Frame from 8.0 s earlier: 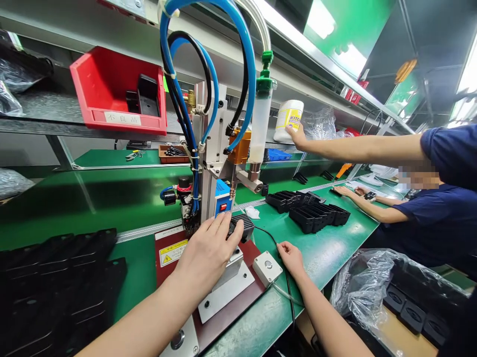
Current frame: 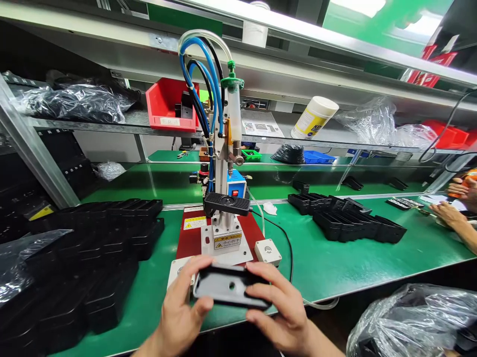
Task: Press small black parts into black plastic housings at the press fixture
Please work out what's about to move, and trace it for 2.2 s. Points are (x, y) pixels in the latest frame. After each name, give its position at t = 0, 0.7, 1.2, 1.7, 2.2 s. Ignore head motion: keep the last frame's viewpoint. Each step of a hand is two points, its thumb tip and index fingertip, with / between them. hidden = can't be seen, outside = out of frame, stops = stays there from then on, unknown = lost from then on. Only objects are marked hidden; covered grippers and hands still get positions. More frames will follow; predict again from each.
black plastic housing with hole: (231, 288) (226, 197) (228, 196) (224, 196) (228, 199)
left hand: (211, 302)/(211, 262) (212, 187)/(218, 189) (209, 191)/(218, 192) (209, 191)/(213, 188) (211, 190)/(217, 191)
right hand: (251, 314)/(246, 291) (238, 200)/(236, 202) (241, 196)/(236, 206) (243, 196)/(236, 202) (246, 194)/(241, 193)

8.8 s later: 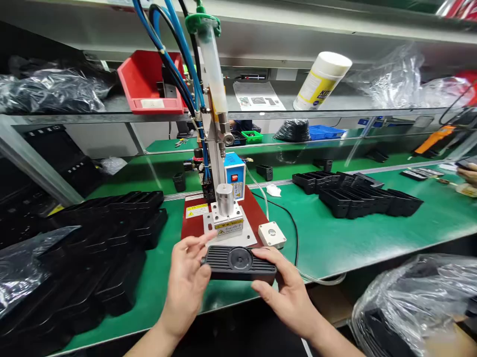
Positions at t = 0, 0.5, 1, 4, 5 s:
black ribbed speaker panel: (239, 263) (229, 185) (228, 190) (219, 189) (233, 188)
left hand: (206, 262)/(204, 246) (208, 171)/(216, 178) (206, 180)/(216, 183) (132, 257)/(122, 240) (232, 195)/(231, 179)
right hand: (255, 279)/(255, 253) (235, 191)/(234, 179) (233, 198)/(232, 185) (320, 228)/(320, 231) (319, 229)/(317, 230)

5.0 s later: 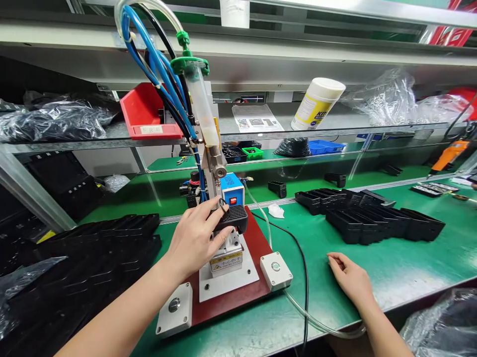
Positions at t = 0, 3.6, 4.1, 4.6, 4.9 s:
black ribbed speaker panel: (230, 217) (217, 224) stops
black plastic housing with hole: hidden (447, 356) (238, 332) (221, 318) (218, 323)
right hand: (330, 259)/(327, 259) outside/(458, 332) outside/(259, 280) (240, 350)/(248, 285) outside/(239, 298)

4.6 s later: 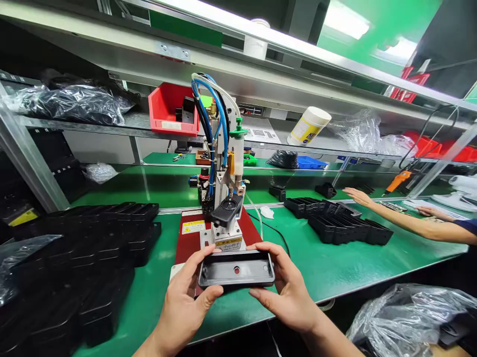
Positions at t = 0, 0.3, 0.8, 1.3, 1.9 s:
black plastic housing with hole: (236, 270) (233, 274) (233, 275) (234, 275) (231, 201)
left hand: (219, 283)/(211, 247) (213, 281)/(210, 250) (213, 280)/(211, 255) (214, 277)/(212, 256) (220, 195)/(219, 195)
right hand: (251, 288)/(257, 247) (251, 294)/(251, 256) (251, 293)/(248, 275) (251, 293)/(248, 282) (240, 206)/(242, 205)

